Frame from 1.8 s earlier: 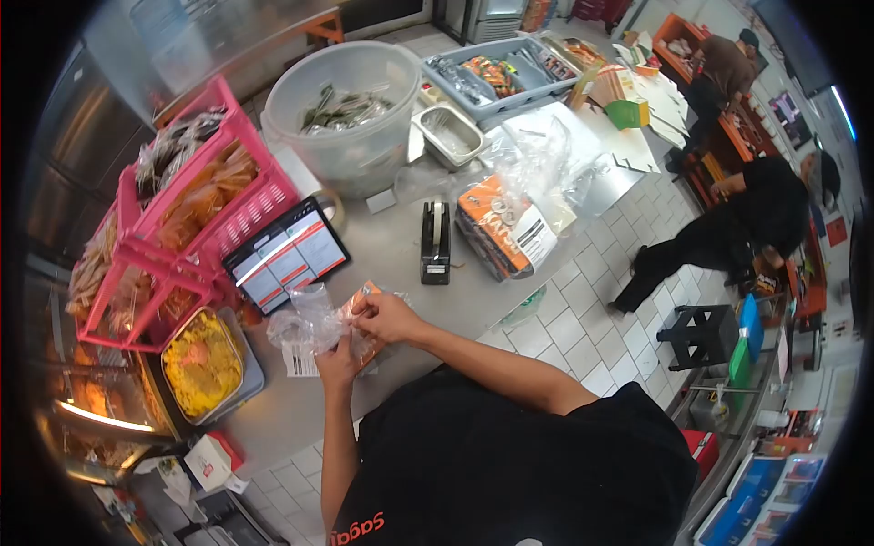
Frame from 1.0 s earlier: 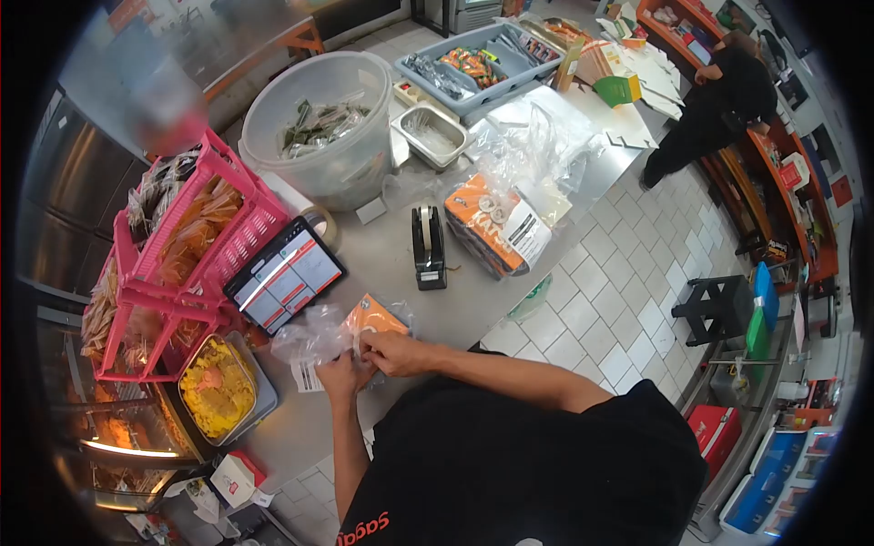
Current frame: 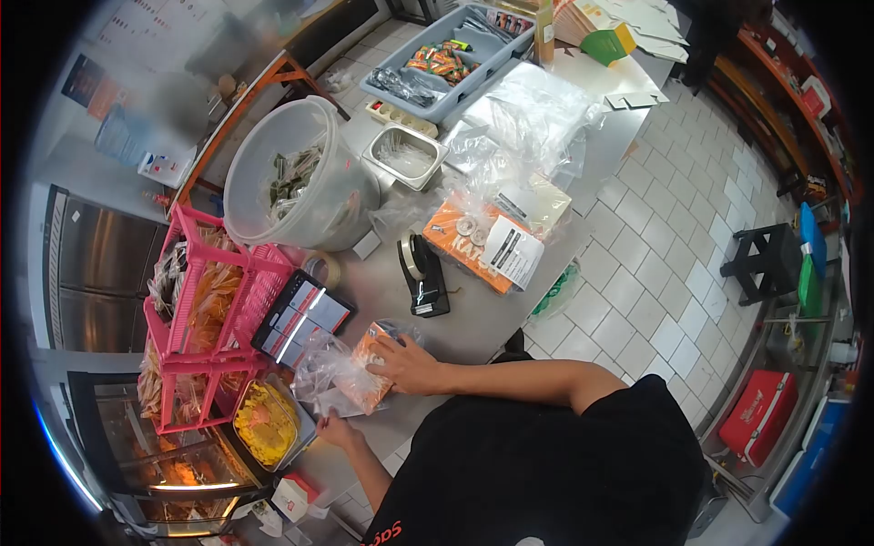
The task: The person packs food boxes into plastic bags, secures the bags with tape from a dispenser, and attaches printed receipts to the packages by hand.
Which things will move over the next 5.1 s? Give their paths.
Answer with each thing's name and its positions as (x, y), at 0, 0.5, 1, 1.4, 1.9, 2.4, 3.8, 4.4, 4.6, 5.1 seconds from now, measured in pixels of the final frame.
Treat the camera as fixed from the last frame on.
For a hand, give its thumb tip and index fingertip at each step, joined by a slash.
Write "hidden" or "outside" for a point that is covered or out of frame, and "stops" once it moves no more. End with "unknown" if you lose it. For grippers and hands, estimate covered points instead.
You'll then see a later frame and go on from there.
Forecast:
orange food box in a clear bag: (369, 369) (365, 354) (365, 354) (365, 354) (365, 354) (365, 354) (348, 366) (366, 359) (357, 371) (350, 376)
white printed receipt: (332, 405) (371, 410) (417, 369) (422, 361) (429, 376) (422, 364) (382, 397) (375, 371) (367, 384) (364, 388)
left hand: (330, 408)/(323, 415) (360, 409)/(338, 381) (423, 357)/(426, 350) (419, 345)/(429, 348) (428, 359)/(440, 352) (424, 353)/(443, 342) (325, 406)/(329, 398) (344, 400)/(349, 400) (334, 404)/(339, 405) (364, 412)/(367, 410)
right hand: (392, 387)/(367, 366) (421, 329)/(425, 303) (442, 311)/(433, 294) (431, 310)/(426, 302) (425, 304)/(430, 309) (446, 388)/(451, 393) (388, 371)/(399, 361) (374, 338)/(378, 321) (368, 351)/(375, 342) (423, 308)/(436, 304)

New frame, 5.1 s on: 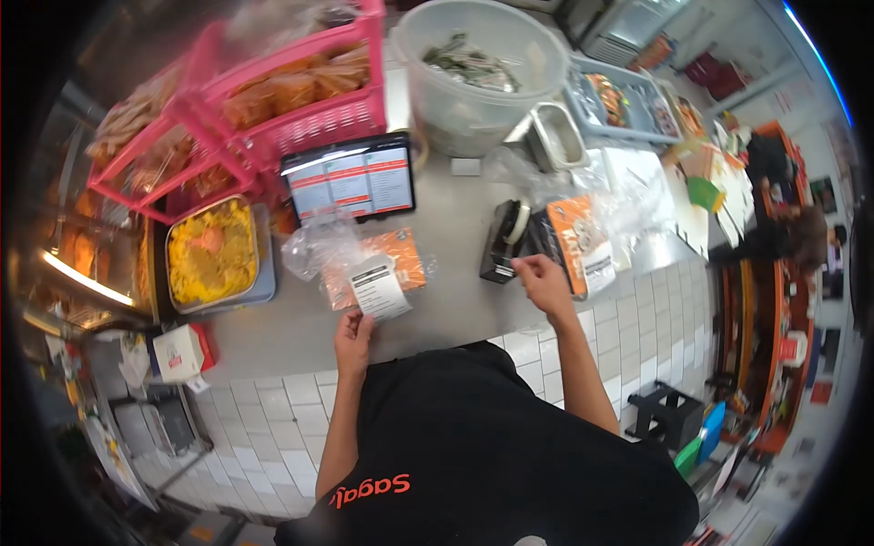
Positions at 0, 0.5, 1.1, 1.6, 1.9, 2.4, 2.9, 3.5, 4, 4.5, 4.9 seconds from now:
orange food box in a clear bag: (373, 269) (373, 269) (373, 269) (373, 269) (382, 261) (404, 329) (484, 310) (532, 355) (525, 315) (523, 304) (522, 305)
white printed receipt: (380, 288) (385, 307) (393, 307) (389, 312) (390, 312) (364, 337) (467, 374) (491, 361) (510, 351) (504, 322) (518, 326)
left hand: (364, 313)/(363, 312) (389, 322)/(395, 319) (397, 326)/(410, 325) (385, 326)/(401, 332) (354, 260)/(332, 243) (399, 272)/(404, 268) (468, 280)/(473, 279) (537, 318)/(538, 316) (523, 291)/(519, 293) (541, 270)/(532, 271) (527, 268)/(527, 277)
right hand: (513, 260)/(517, 264) (493, 283)/(484, 287) (475, 320)/(465, 323) (408, 367)/(410, 378) (406, 368)/(407, 375) (430, 364)/(430, 356) (541, 336)/(537, 324) (595, 353)/(584, 335) (634, 232)/(637, 218) (597, 236)/(603, 220) (547, 341)/(554, 304)

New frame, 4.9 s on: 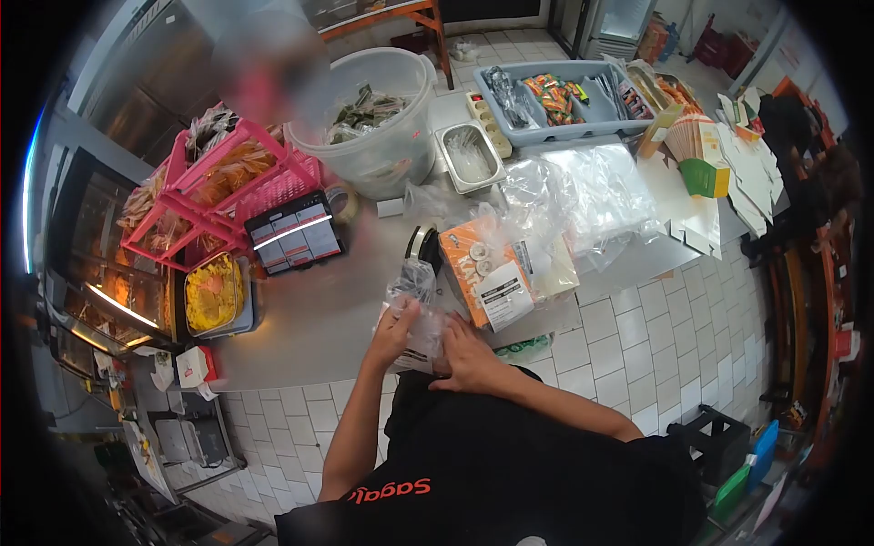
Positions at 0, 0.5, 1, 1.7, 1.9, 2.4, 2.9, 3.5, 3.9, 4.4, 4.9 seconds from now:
orange food box in a clear bag: (421, 336) (430, 337) (430, 307) (423, 298) (426, 293) (425, 286) stops
white printed receipt: (414, 356) (426, 360) (414, 317) (407, 301) (408, 296) (406, 278) stops
black tape dispenser: (422, 254) (411, 261) (384, 252) (368, 230) (368, 226) (373, 255) stops
clear plastic bag: hidden hidden hidden hidden hidden hidden (604, 194) (612, 191) (611, 200) (637, 77) (329, 302)
left hand: (406, 299)/(415, 307) (405, 236)/(391, 231) (356, 226)/(348, 237) (379, 232)/(340, 206) (389, 253)/(352, 233) (389, 285)/(365, 274) (376, 307)/(354, 300) (364, 301)/(352, 298) (344, 293)/(334, 289) (411, 300)/(403, 283) (305, 280)/(364, 256)
right hand: (432, 373)/(442, 335) (438, 384)/(457, 347) (403, 338)/(443, 318) (392, 342)/(434, 322) (399, 347)/(438, 314) (464, 343)/(467, 328) (604, 210)/(602, 211) (605, 208)/(608, 210) (627, 161)/(634, 173) (687, 50)/(682, 72) (338, 204)/(351, 227)

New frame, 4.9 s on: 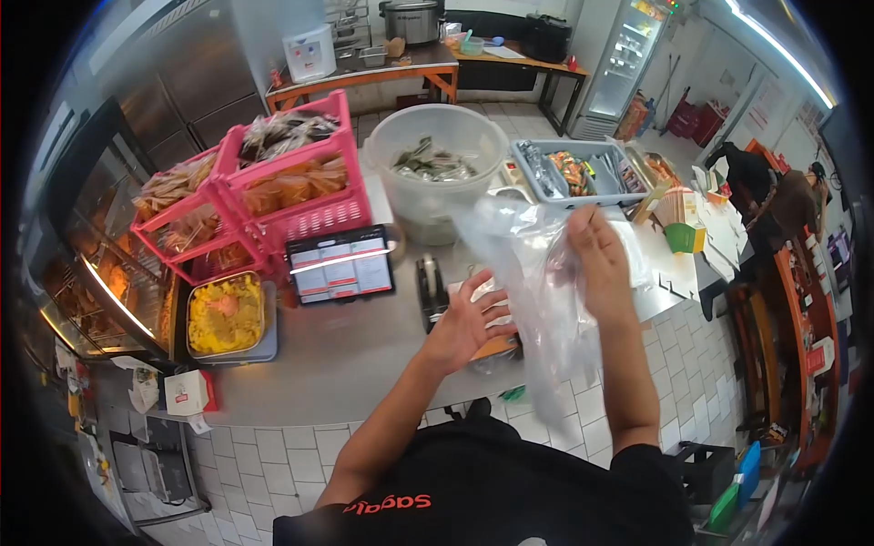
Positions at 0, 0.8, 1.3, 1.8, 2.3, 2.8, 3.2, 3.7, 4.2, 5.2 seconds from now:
clear plastic bag: (535, 293) (256, 358) (288, 383) (291, 396) (300, 420) (266, 408) (202, 394) (150, 459) (184, 455) (292, 430)
red and cream food box: (190, 392) (190, 392) (190, 392) (190, 392) (190, 392) (190, 392) (190, 392) (187, 394) (262, 387) (319, 352)
white printed receipt: (199, 423) (199, 423) (199, 423) (199, 423) (199, 423) (199, 423) (199, 423) (199, 423) (241, 393) (250, 388)
left hand: (457, 289)/(495, 277) (225, 347)/(249, 329) (267, 369)/(273, 358) (273, 395)/(279, 390) (254, 424)/(243, 434) (249, 424)/(245, 423) (175, 422)/(170, 424) (140, 452)/(132, 441) (224, 424)/(220, 411) (314, 385)/(311, 371)
right hand: (579, 218)/(567, 237) (393, 282)/(403, 272) (310, 363)/(307, 348) (379, 365)/(392, 345) (360, 387)/(364, 387) (301, 390)/(314, 400) (267, 359)/(270, 368) (182, 412)/(170, 381) (254, 416)/(244, 383) (344, 367)/(336, 357)

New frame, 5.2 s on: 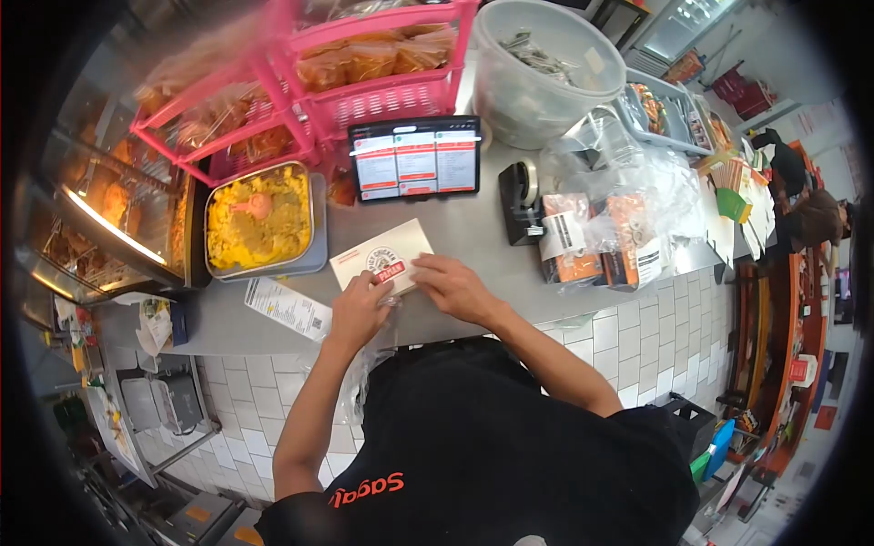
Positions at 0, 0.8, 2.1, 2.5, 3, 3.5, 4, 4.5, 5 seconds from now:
clear plastic bag: (363, 366) (356, 364) (310, 332) (302, 336) (239, 327) (293, 276) (369, 265) (406, 244) (424, 282)
red and cream food box: (384, 261) (388, 260) (406, 258) (400, 249) (384, 254) (483, 176) (422, 277) (455, 298) (509, 239)
left hand: (392, 306)/(388, 289) (392, 304)/(389, 284) (386, 310)/(393, 286) (382, 303)/(388, 279) (210, 277)/(204, 278) (280, 257)/(279, 219) (346, 280)/(331, 258) (367, 230)/(373, 209) (399, 250)/(399, 251)
right hand: (432, 284)/(424, 272) (540, 243)/(536, 247) (402, 292)/(404, 305) (404, 285)/(415, 289) (388, 289)/(343, 236) (415, 295)/(430, 190) (411, 314)/(438, 239) (439, 329)/(454, 257) (463, 321)/(508, 214)

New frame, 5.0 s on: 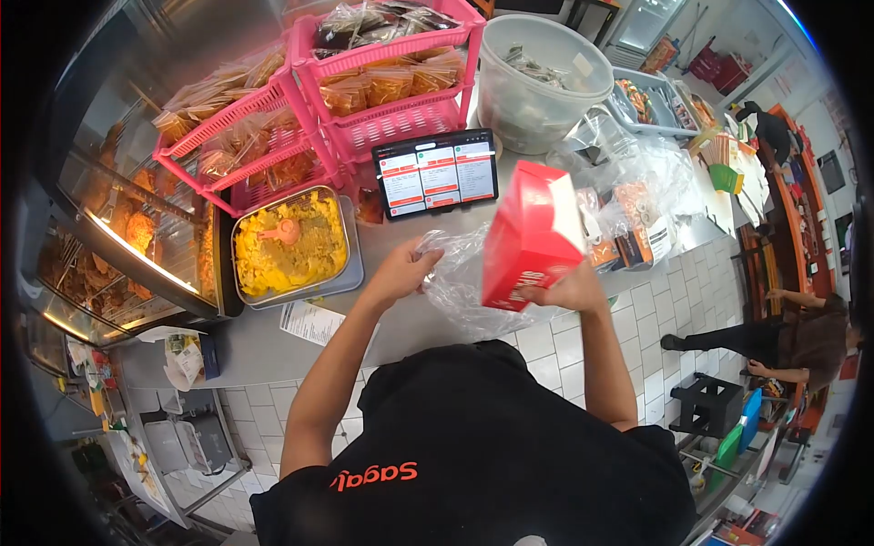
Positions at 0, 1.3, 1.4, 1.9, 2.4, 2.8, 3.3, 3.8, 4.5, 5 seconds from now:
clear plastic bag: (467, 280) (468, 246) (514, 232) (519, 249) (524, 242) (529, 241) (518, 251) (509, 260) (397, 339) (418, 333)
red and cream food box: (533, 236) (449, 286) (456, 287) (466, 277) (466, 277) (466, 277) (466, 277) (463, 278) (467, 269) (470, 262)
clear cutlery packet: hidden hidden hidden hidden (618, 124) (634, 104) (658, 79) (680, 93) hidden hidden
left hand: (442, 253)/(440, 256) (368, 210)/(370, 171) (406, 214)/(392, 174) (484, 252)/(430, 234) (490, 227)/(451, 220) (494, 214)/(454, 208) (459, 228)/(422, 215) (398, 240)/(356, 212) (382, 266)/(355, 218) (396, 243)/(370, 209)
right hand: (516, 302)/(540, 206) (578, 252)/(592, 240) (615, 223)/(616, 214) (635, 105)/(639, 106) (626, 117)/(629, 118) (643, 101)/(648, 107) (678, 81)/(676, 84) (691, 108)/(688, 109) (440, 300)/(432, 296) (382, 308)/(365, 300)

